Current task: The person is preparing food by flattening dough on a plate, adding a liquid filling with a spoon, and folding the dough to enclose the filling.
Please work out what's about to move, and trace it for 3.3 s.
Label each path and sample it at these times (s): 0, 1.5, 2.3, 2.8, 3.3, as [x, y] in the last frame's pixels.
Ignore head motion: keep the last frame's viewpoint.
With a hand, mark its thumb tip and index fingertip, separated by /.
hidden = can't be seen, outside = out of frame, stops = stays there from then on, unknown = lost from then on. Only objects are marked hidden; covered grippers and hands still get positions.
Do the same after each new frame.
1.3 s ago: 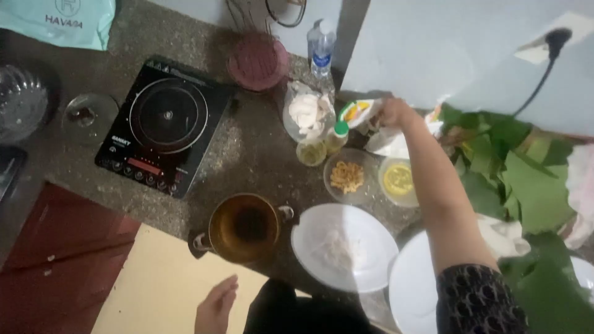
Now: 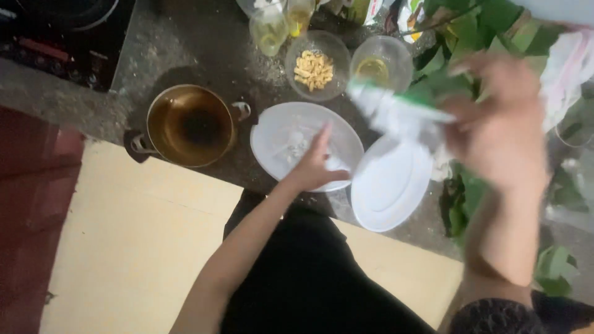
white and green flour bag: [401, 116] [369, 187] [384, 164] [387, 3] outside
left hand: [352, 173]/[329, 122] [362, 210]/[361, 203] [277, 218]/[274, 220] [232, 262]/[231, 262] [231, 246]/[240, 260]
right hand: [426, 97]/[444, 104] [362, 153]/[370, 147] [414, 152]/[408, 152] outside outside

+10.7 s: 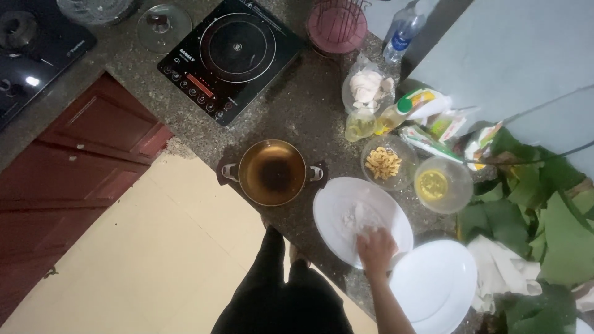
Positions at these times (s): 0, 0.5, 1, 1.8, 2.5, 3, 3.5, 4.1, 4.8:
small white plastic spoon: hidden hidden hidden hidden [351, 208] [327, 202] [259, 165] [279, 176] [300, 196]
right hand: [363, 236]/[368, 229] [364, 238]/[366, 232] [361, 228]/[362, 235] [347, 245]/[363, 233] [352, 242]/[382, 237] [338, 220]/[383, 223] [340, 210]/[382, 219] [355, 218]/[373, 217] [372, 227]/[390, 224]

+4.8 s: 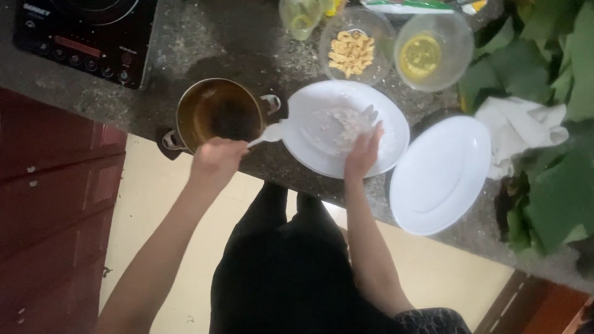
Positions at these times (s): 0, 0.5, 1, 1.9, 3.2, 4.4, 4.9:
small white plastic spoon: [265, 137] [343, 131] [328, 126] [344, 136] [277, 163] [212, 123] [236, 126]
lump of white dough: [353, 127] [356, 136] [356, 136] [356, 136] [351, 145] stops
left hand: [246, 147]/[242, 154] [321, 135]/[312, 143] [309, 133]/[307, 142] [331, 151]/[331, 152] [269, 179]/[267, 171] [201, 135]/[198, 140] [225, 138]/[223, 134]
right hand: [364, 134]/[383, 124] [427, 167]/[436, 155] [416, 156]/[424, 146] [384, 145]/[396, 133] [330, 142]/[342, 138] [327, 156]/[353, 129] [357, 157]/[359, 156]

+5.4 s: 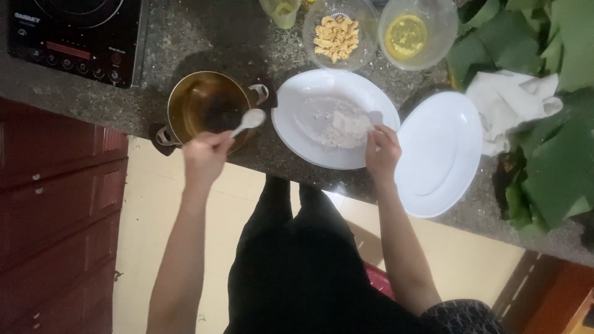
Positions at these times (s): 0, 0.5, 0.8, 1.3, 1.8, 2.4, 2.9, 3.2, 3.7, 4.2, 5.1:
small white plastic spoon: [245, 123] [315, 134] [257, 127] [190, 133] [202, 126] [205, 131] [201, 133] [194, 133] [201, 128] [203, 131] [210, 124]
lump of white dough: [347, 128] [347, 128] [345, 129] [341, 125] [341, 121] [346, 119] [336, 132] [348, 121] [330, 118] [326, 126] [336, 129]
left hand: [234, 142]/[233, 135] [304, 140]/[306, 137] [253, 148]/[251, 140] [180, 150]/[176, 142] [190, 143]/[186, 136] [192, 145]/[190, 139] [188, 148]/[184, 139] [181, 147]/[176, 137] [188, 142]/[185, 133] [188, 144]/[184, 134] [193, 134]/[191, 126]
right hand: [372, 132]/[370, 132] [366, 148]/[370, 139] [319, 144]/[344, 113] [331, 129]/[340, 127] [338, 111]/[334, 106] [327, 115]/[330, 94] [319, 134]/[327, 135] [339, 114]/[345, 120] [317, 130]/[315, 111] [307, 136]/[305, 113] [346, 104]/[351, 119]

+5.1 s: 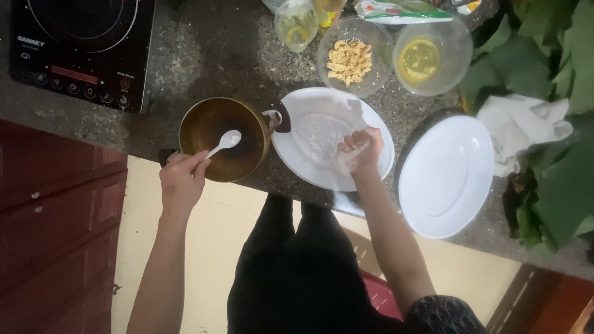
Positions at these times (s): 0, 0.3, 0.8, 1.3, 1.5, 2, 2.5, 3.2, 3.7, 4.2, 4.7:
small white plastic spoon: [222, 145] [220, 143] [224, 140] [220, 142] [218, 142] [218, 145] [219, 147] [241, 141] stops
lump of white dough: [353, 153] [356, 153] [334, 163] [338, 160] [352, 145] [361, 159] [349, 155] [350, 144] [354, 146] [364, 150] [343, 144]
left hand: [209, 161]/[207, 153] [207, 159]/[206, 152] [213, 150]/[212, 146] [208, 159]/[206, 152] [207, 159]/[204, 152] [207, 155]/[207, 156] [223, 162]/[217, 153] [328, 164]/[319, 142] [352, 163]/[348, 147] [348, 159]/[344, 142] [324, 177]/[319, 159]
right hand: [363, 128]/[368, 143] [390, 126]/[370, 140] [320, 164]/[325, 156] [320, 167]/[328, 163] [343, 137]/[341, 141] [360, 131]/[364, 151] [324, 158]/[330, 132] [358, 168]/[373, 138] [380, 166]/[396, 155] [361, 159]/[377, 145] [339, 150]/[351, 142]

